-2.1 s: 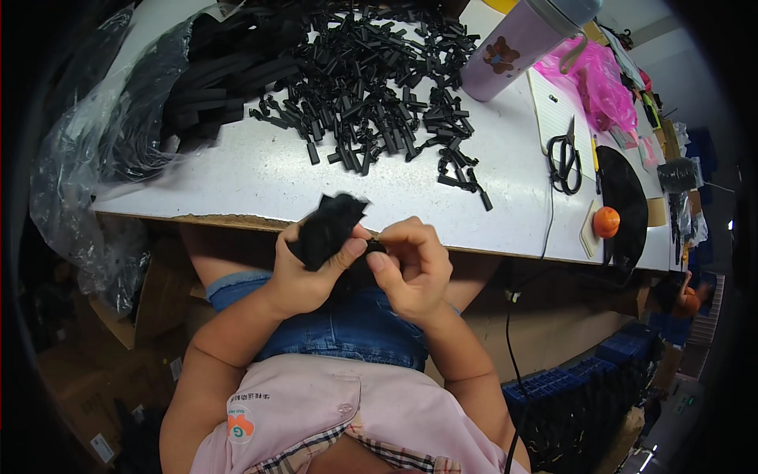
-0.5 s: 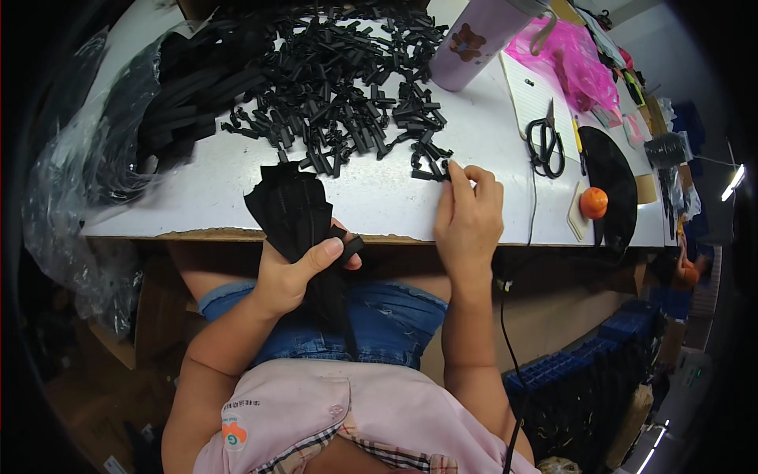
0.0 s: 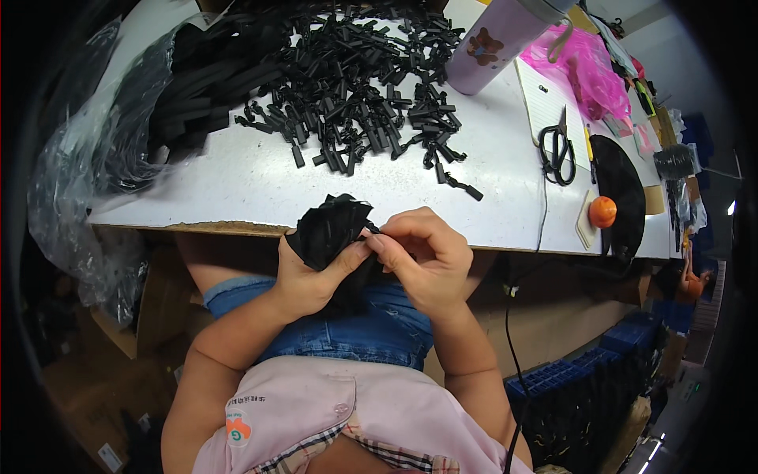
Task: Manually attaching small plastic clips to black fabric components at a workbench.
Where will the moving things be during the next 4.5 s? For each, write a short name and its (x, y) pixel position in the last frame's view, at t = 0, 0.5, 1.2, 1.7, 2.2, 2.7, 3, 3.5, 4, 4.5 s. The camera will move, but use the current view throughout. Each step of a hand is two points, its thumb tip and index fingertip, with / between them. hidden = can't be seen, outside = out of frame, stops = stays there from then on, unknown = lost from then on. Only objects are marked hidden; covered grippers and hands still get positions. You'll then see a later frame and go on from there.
bundle of black fabric straps: (332, 239) (341, 237) (317, 242) (312, 234) (316, 242) (322, 250) (314, 252) (315, 225) (322, 231) (326, 236)
small black plastic clip: (372, 229) (368, 228) (363, 228) (356, 243) (361, 243) (364, 249) (355, 252) hidden hidden hidden
left hand: (364, 248)/(363, 227) (353, 255)/(358, 234) (353, 245)/(350, 223) (350, 249)/(355, 227) (346, 247)/(351, 229) (352, 265)/(348, 244) (354, 262)/(348, 244) (341, 238)/(341, 237) (344, 266)/(348, 241) (344, 274)/(342, 237)
right hand: (379, 239)/(384, 227) (364, 244)/(371, 235) (366, 246)/(371, 233) (367, 249)/(366, 246) (364, 252)/(359, 250) (366, 258)/(370, 244) (363, 259)/(366, 245) (346, 254)/(349, 225) (344, 257)/(351, 235) (348, 263)/(360, 249)

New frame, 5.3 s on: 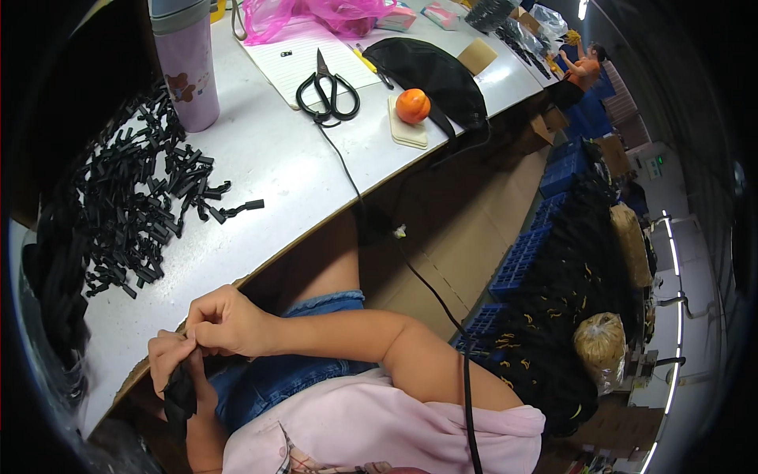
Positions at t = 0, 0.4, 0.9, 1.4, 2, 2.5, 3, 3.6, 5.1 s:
bundle of black fabric straps: (180, 393) (134, 366) (141, 362) (147, 358) (146, 357) (160, 354) (162, 350) (152, 362) (174, 352)
small black plastic clip: (245, 207) hidden hidden hidden hidden (181, 322) (176, 324) (172, 326) (199, 335)
left hand: (190, 346)/(185, 342) (145, 344)/(144, 333) (155, 339)/(154, 332) (164, 338)/(161, 329) (166, 337)/(163, 327) (178, 333)/(173, 325) (186, 336)/(180, 328) (170, 340)/(158, 325) (192, 343)/(189, 334)
right hand: (192, 337)/(194, 342) (193, 264)/(199, 190) (219, 249)/(219, 246) (222, 252)/(222, 248) (213, 255)/(210, 250) (194, 317)/(186, 311) (196, 332)/(186, 327) (185, 332)/(186, 326) (206, 346)/(199, 334)

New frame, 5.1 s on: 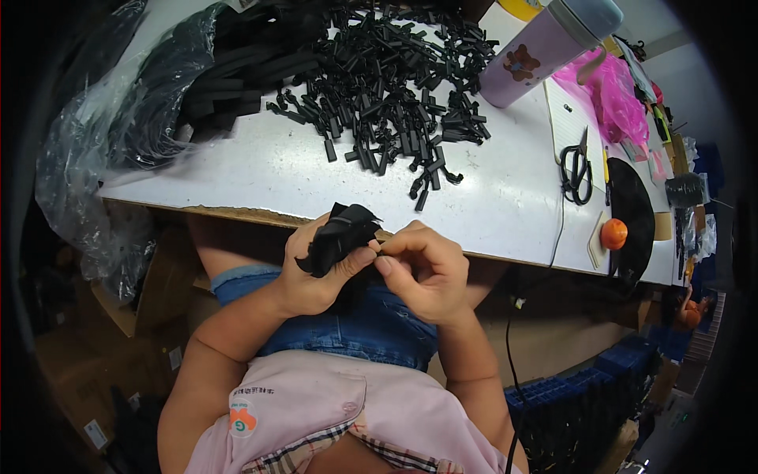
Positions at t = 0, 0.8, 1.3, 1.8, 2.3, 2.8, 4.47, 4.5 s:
bundle of black fabric straps: (339, 241) (343, 219) (356, 227) (329, 236) (347, 298) (338, 227) (347, 225) (346, 224)
small black plastic clip: (422, 198) (422, 198) (422, 198) (422, 198) (422, 198) (400, 198) (386, 241) (384, 240)
left hand: (372, 253)/(371, 242) (360, 226)/(376, 235) (373, 245)/(377, 248) (377, 261)/(372, 243) (377, 266)/(378, 252) (375, 239)/(376, 228) (372, 245)/(381, 219) (372, 245)/(381, 219)
right hand: (377, 266)/(384, 252) (380, 360)/(392, 321) (417, 289)/(430, 249) (391, 257)/(389, 258) (384, 254)/(381, 247) (407, 221)/(411, 210) (395, 244)/(391, 245) (394, 243)/(390, 243)

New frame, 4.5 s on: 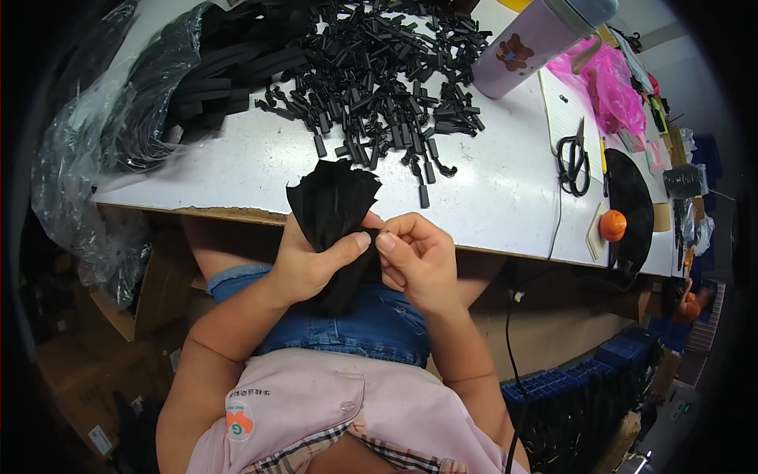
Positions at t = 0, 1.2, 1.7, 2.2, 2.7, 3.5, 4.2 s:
bundle of black fabric straps: (335, 220) (329, 224) (316, 205) (339, 220) (342, 296) (337, 209) (244, 166)
small black plastic clip: (443, 167) (443, 167) (443, 167) (443, 167) (443, 167) (446, 185) (442, 178)
left hand: (363, 241)/(371, 214) (368, 243)/(373, 230) (350, 216)/(353, 212) (362, 251)/(364, 229) (381, 269)/(382, 253) (361, 211)/(359, 201) (263, 155)/(272, 154)
right hand: (385, 239)/(382, 239) (382, 249)/(382, 245) (363, 260)/(368, 245) (369, 243)/(377, 233) (390, 245)/(381, 244) (455, 192)/(457, 188) (455, 181)/(456, 180)

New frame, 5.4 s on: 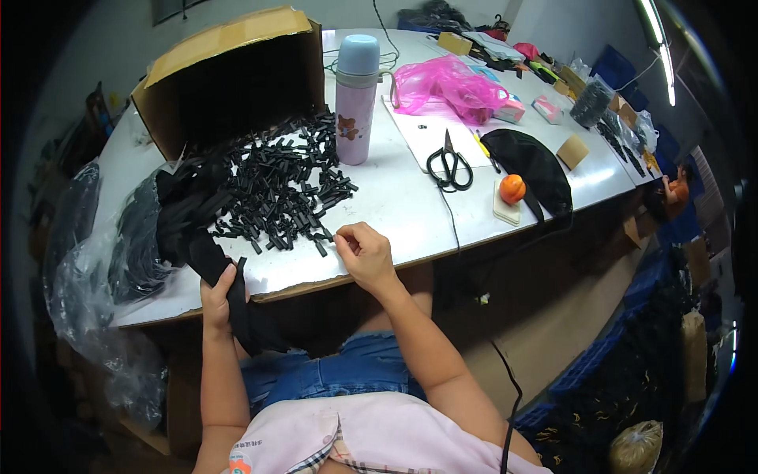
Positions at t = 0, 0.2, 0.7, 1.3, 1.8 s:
bundle of black fabric straps: (221, 273) (217, 270) (212, 271) (207, 279) (272, 280)
small black plastic clip: (334, 241) (331, 240) (331, 234) (465, 178) (313, 253)
left hand: (231, 265)/(232, 263) (232, 266)/(234, 267) (227, 265)/(228, 260) (219, 271)/(221, 265) (296, 281)/(293, 277)
right hand: (340, 238)/(343, 237) (338, 238)/(340, 238) (336, 236)/(340, 236) (471, 181)/(469, 177) (322, 266)/(325, 253)

